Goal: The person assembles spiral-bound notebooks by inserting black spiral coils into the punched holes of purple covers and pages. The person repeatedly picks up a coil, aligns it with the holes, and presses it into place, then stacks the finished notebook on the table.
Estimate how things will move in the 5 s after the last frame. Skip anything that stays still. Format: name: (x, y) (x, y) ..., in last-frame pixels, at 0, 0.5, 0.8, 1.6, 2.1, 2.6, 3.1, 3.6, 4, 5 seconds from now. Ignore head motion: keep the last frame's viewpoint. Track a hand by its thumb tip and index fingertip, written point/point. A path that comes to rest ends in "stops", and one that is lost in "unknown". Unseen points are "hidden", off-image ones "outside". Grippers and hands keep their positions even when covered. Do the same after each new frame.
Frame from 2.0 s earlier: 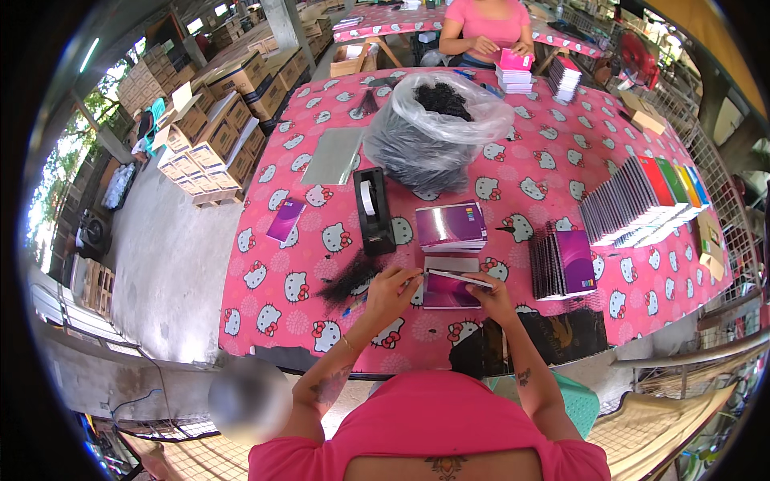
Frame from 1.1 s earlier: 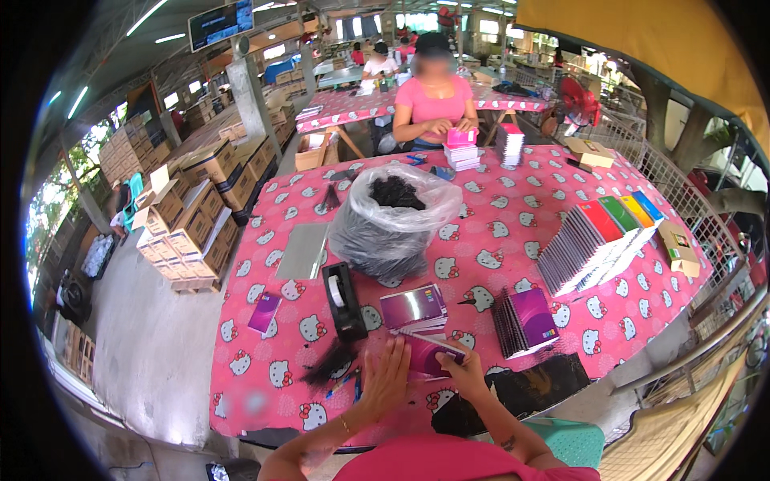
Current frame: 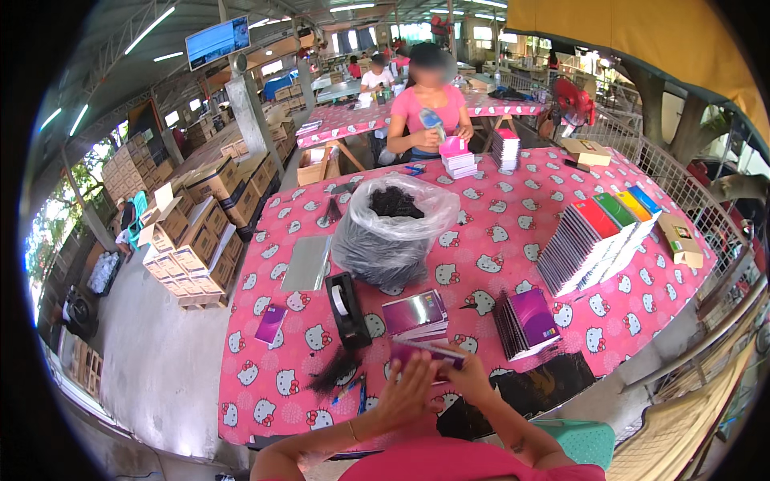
purple notebook: (427, 354) (429, 356) (432, 360) (432, 361) (433, 361) (435, 359) (432, 358) (437, 357) (430, 359) (443, 346)
black spiral coil: (407, 344) (409, 347) (405, 352) (406, 357) (400, 357) (402, 359) hidden hidden hidden hidden
left hand: (443, 385)/(425, 345) (449, 388)/(439, 350) (442, 381)/(439, 358) (445, 364)/(446, 356) (444, 364)/(444, 354) (435, 364)/(433, 354) (434, 364)/(432, 356) (434, 362)/(435, 353) (425, 362)/(426, 355) (435, 351)/(436, 342)
right hand: (433, 362)/(428, 346) (433, 366)/(431, 343) (432, 365)/(430, 351) (435, 368)/(435, 363) (434, 367)/(433, 362) (442, 363)/(440, 351) (448, 361)/(448, 357) (447, 353)/(448, 346) outside (605, 336)/(585, 323)

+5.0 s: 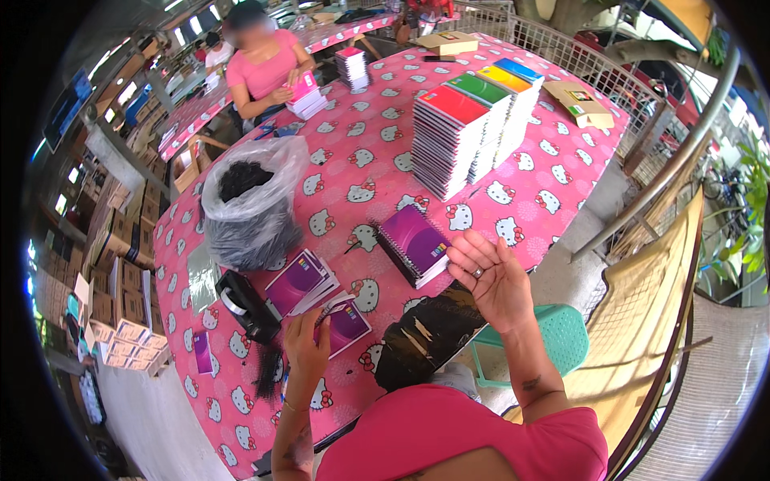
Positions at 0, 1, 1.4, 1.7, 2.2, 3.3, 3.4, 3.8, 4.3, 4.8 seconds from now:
purple notebook: (322, 317) (413, 236) stops
purple notebook: (346, 328) (346, 328) (333, 331) (328, 328) (335, 330) (342, 331) (341, 330) (339, 325) (344, 326) (335, 325)
black spiral coil: hidden hidden hidden hidden hidden (308, 341) (306, 340) (308, 323) (323, 323) (319, 324)
left hand: (327, 320)/(322, 312) (392, 244)/(382, 229) (347, 349)/(343, 335) (313, 341)/(304, 329) (280, 358)/(274, 353) (327, 336)/(315, 320) (330, 335)/(314, 316) (346, 335)/(311, 311) (342, 329)/(305, 300) (361, 338)/(326, 309)
right hand: (504, 240)/(473, 231) (420, 228)/(426, 202) (373, 335)/(359, 313) (363, 326)/(353, 311) (358, 327)/(348, 319) (361, 320)/(352, 313) (360, 319)/(352, 312) (355, 319)/(348, 311) (353, 330)/(342, 315) (351, 336)/(334, 307)

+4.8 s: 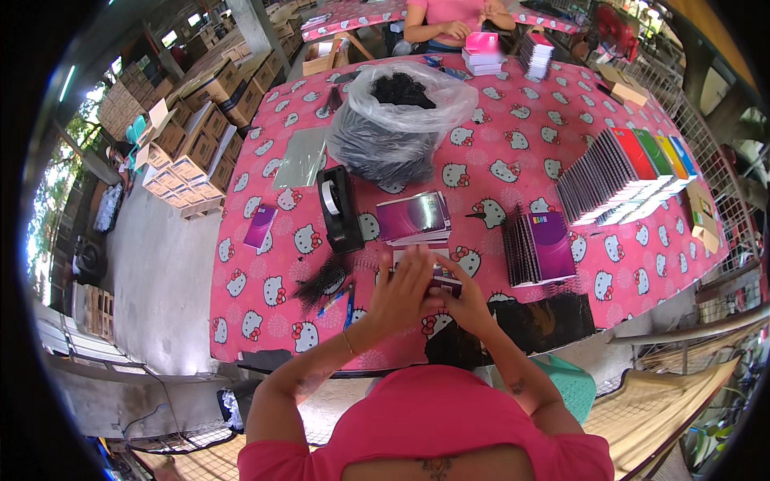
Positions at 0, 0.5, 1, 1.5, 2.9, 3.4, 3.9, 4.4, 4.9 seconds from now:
purple notebook: (433, 278) (423, 276) (432, 280) (434, 276) (551, 243) stops
bunch of black spiral coils: (324, 280) (324, 280) (324, 280) (324, 280) (324, 280) (324, 280) (324, 278) (323, 277) (304, 269)
left hand: (441, 301)/(428, 257) (440, 317)/(437, 283) (433, 283)/(436, 268) (438, 288)/(441, 276) (437, 287)/(446, 271) (421, 291)/(431, 277) (329, 270)/(325, 264) (345, 286)/(348, 266) (317, 284)/(311, 272)
right hand: (434, 295)/(435, 260) (436, 287)/(430, 274) (432, 287)/(433, 270) (451, 285)/(449, 279) (580, 300)/(610, 277) (437, 285)/(440, 267) stops

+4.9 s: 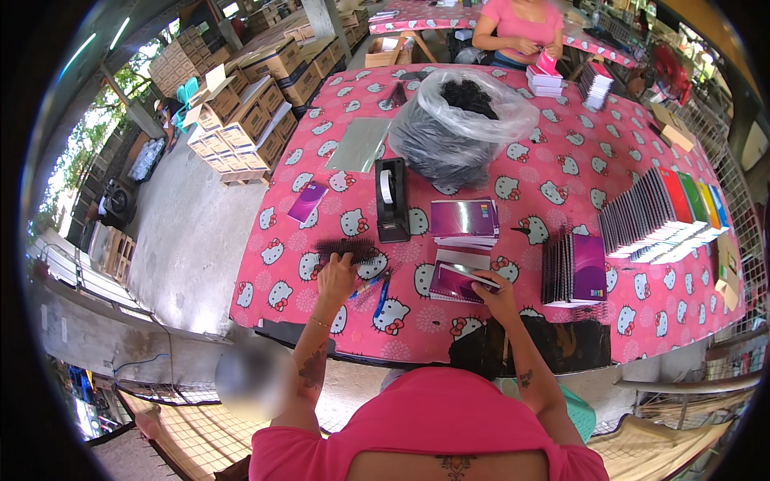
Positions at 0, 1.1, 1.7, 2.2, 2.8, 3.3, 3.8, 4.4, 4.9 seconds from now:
purple notebook: (467, 279) (468, 279) (465, 278) (465, 279) (472, 280) (487, 277) (487, 275) (475, 279) (470, 282)
black spiral coil: hidden hidden (414, 271) (414, 266) (434, 263) (452, 251) (466, 252) (470, 265) (452, 257)
left hand: (355, 268)/(351, 255) (354, 242)/(328, 233) (429, 273)/(429, 265) (429, 268)/(430, 260) (450, 274)/(451, 256) (473, 291)/(470, 252) (479, 294)/(476, 251) (475, 315)/(476, 279) (474, 283)/(473, 263)
right hand: (474, 286)/(473, 276) (476, 286)/(475, 275) (473, 288)/(470, 275) (472, 288)/(469, 275) (481, 288)/(479, 274) (491, 280)/(492, 264) (487, 281)/(487, 267) (479, 288)/(479, 273) (469, 291)/(468, 277)

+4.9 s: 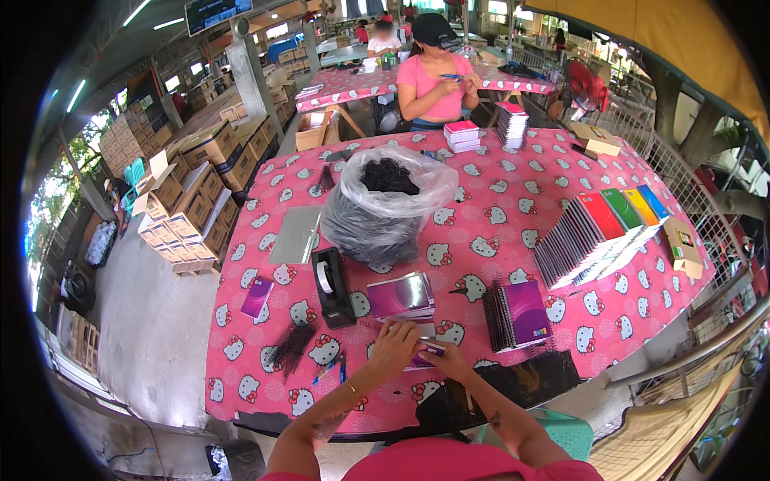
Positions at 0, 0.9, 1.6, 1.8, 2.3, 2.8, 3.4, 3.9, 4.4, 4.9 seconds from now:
purple notebook: (420, 349) (409, 345) (413, 340) (415, 346) (411, 350) (416, 353) (416, 357) (468, 348) (526, 310) (525, 310)
left hand: (424, 350)/(418, 332) (430, 374)/(423, 342) (423, 353)/(421, 338) (424, 352)/(425, 341) (423, 354)/(425, 341) (415, 359)/(420, 349) (421, 370)/(427, 359) (474, 346)/(472, 335) (511, 297)/(501, 275) (497, 320)/(474, 297)
right hand: (422, 356)/(418, 344) (420, 351)/(416, 340) (421, 352)/(421, 336) (432, 357)/(432, 343) (433, 355)/(433, 342) (437, 358)/(434, 348) (440, 369)/(439, 366) (474, 374)/(492, 335) (541, 305)/(548, 285) (542, 299)/(547, 275)

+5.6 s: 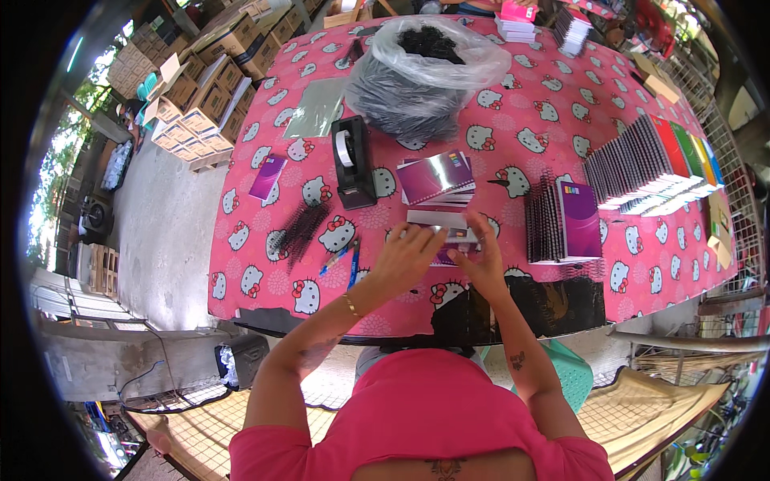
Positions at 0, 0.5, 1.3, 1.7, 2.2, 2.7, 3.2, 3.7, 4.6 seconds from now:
black spiral coil: hidden hidden (380, 237) (381, 236) (394, 230) (404, 223) (418, 227) (419, 234) (422, 237)
left hand: (427, 250)/(442, 227) (327, 221)/(319, 207) (391, 245)/(392, 234) (390, 241)/(390, 234) (408, 240)/(407, 221) (430, 254)/(413, 209) (440, 239)/(415, 185) (463, 262)/(440, 199) (446, 255)/(447, 243)
right hand: (453, 251)/(472, 216) (455, 252)/(466, 235) (446, 252)/(444, 241) (447, 250)/(447, 239) (447, 249)/(446, 238) (440, 254)/(442, 241) (440, 258)/(442, 241) (439, 263)/(444, 231) (441, 255)/(439, 243)

